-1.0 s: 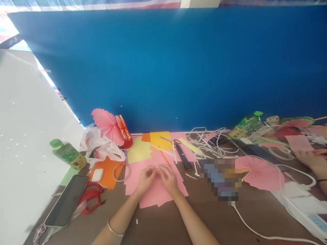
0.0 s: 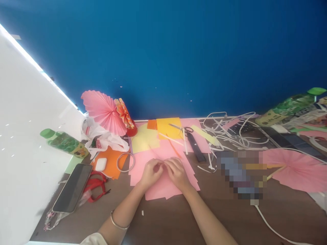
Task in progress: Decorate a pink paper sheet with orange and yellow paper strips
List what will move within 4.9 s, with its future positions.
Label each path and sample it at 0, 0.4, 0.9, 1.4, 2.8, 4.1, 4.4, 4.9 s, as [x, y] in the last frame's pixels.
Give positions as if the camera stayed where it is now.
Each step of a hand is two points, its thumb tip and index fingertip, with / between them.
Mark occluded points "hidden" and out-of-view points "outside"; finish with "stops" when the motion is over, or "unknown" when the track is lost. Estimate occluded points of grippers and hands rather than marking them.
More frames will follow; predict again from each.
long orange paper strip: [163, 162] [163, 162] [164, 161] [163, 152] [164, 156] [164, 157] [162, 157] [163, 163]
white tape backing strip: hidden hidden [170, 159] [190, 152] hidden hidden hidden hidden
left hand: [160, 166]/[164, 165] [161, 166]/[164, 165] [160, 164]/[163, 161] [151, 154]/[150, 153] [162, 164]/[161, 159] [162, 166]/[161, 155] [160, 162]/[157, 154] [163, 166]/[162, 159]
right hand: [169, 165]/[163, 163] [167, 164]/[162, 163] [173, 160]/[171, 160] [204, 151]/[201, 152] [167, 167]/[163, 161] [167, 166]/[164, 165] [182, 158]/[180, 158] [171, 164]/[167, 161]

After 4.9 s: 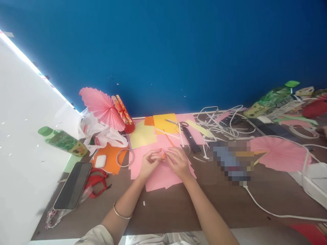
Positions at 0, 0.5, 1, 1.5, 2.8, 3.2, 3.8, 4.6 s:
long orange paper strip: [162, 154] [200, 149] [190, 145] [187, 147] [247, 176] [237, 192] [203, 189] [181, 175]
pink paper sheet: [165, 173] [191, 178] [197, 179] [198, 190] [164, 158] [172, 169] [169, 168] [166, 169]
left hand: [162, 158]/[161, 151] [163, 156]/[157, 146] [181, 158]/[178, 146] [188, 156]/[181, 148] [156, 142]/[155, 136] [156, 158]/[153, 149] [161, 167]/[157, 156] [159, 177]/[158, 162]
right hand: [170, 155]/[165, 153] [210, 146]/[209, 148] [198, 142]/[196, 143] [195, 142]/[193, 144] [273, 172]/[273, 175] [246, 171]/[245, 172] [188, 168]/[188, 169] [161, 163]/[165, 165]

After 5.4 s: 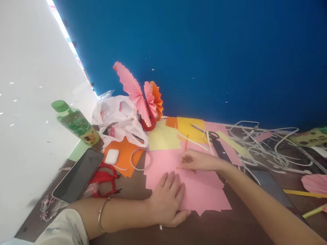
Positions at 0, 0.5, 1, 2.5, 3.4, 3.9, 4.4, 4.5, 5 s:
long orange paper strip: [181, 168] [168, 169] [168, 171] [167, 170] [181, 175] [199, 191] [208, 197] [208, 197] [195, 178]
pink paper sheet: [193, 189] [193, 189] [193, 189] [193, 189] [195, 190] [186, 188] stops
short orange paper strip: [186, 143] [186, 143] [186, 143] [186, 143] [186, 143] [186, 140] [178, 139] stops
left hand: [188, 215]/[184, 185] [188, 214]/[182, 184] [187, 212]/[182, 183] [184, 207]/[181, 183] [184, 209]/[183, 193] [183, 154]/[182, 155] [184, 173]/[188, 171] [182, 171]/[185, 169] [171, 192]/[174, 182]
right hand: [180, 168]/[187, 170] [171, 166]/[175, 168] [171, 168]/[174, 170] [173, 167]/[178, 164] [190, 170]/[186, 169] [209, 196]/[202, 198] [215, 199]/[204, 200] [210, 195]/[200, 196] [196, 179]/[188, 171]

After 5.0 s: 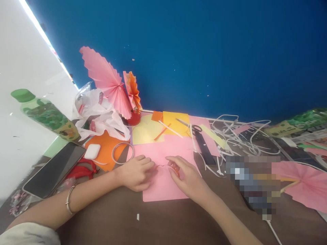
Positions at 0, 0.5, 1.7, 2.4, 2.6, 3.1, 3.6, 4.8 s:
long orange paper strip: [171, 166] [163, 160] [156, 159] [156, 159] [156, 159] [156, 160] [156, 162] [157, 166]
left hand: [150, 181]/[155, 172] [150, 186]/[158, 171] [150, 186]/[158, 171] [149, 184]/[158, 170] [149, 184]/[158, 170] [150, 185]/[158, 170] [149, 184]/[159, 174] [151, 189]/[158, 176]
right hand: [172, 167]/[166, 161] [163, 157]/[167, 145] [158, 150]/[159, 152] stops

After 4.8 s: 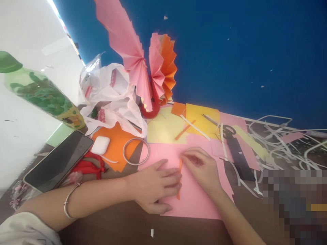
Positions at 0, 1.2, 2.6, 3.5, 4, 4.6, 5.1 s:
long orange paper strip: [180, 176] [179, 176] [194, 193] stops
pale yellow paper strip: [195, 128] [195, 128] [195, 128] [235, 158] [224, 160] [199, 167] [199, 170]
left hand: [171, 207]/[179, 188] [171, 207]/[179, 189] [164, 218]/[178, 201] [183, 162]/[185, 164] [194, 171]/[196, 173] [192, 171]/[196, 173] [192, 173]/[197, 174]
right hand: [183, 155]/[183, 156] [182, 154]/[184, 156] [197, 137]/[194, 140] [211, 165]/[209, 164] [203, 168]/[201, 168] [202, 175]/[195, 171] [203, 178]/[195, 173]

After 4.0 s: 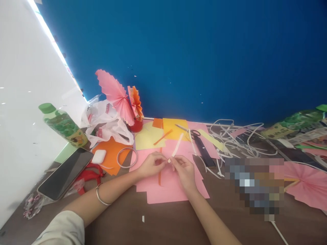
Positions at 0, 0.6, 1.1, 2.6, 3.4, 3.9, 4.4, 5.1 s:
pale yellow paper strip: [176, 147] [165, 155] [164, 156] [170, 168] [166, 171] [163, 169] [167, 167] [176, 163]
white tape backing strip: hidden hidden hidden [195, 143] [199, 150] hidden hidden hidden
left hand: [167, 162]/[170, 164] [166, 163]/[170, 164] [166, 164]/[169, 164] [157, 170]/[156, 173] [151, 167]/[148, 169] [147, 165]/[144, 167] [148, 163]/[145, 166] [153, 161]/[151, 163]
right hand: [171, 157]/[172, 159] [173, 164]/[168, 162] [173, 165]/[167, 162] [204, 153]/[201, 152] [211, 155]/[217, 147] [170, 179]/[163, 174] [180, 168]/[178, 159] [195, 163]/[192, 159]

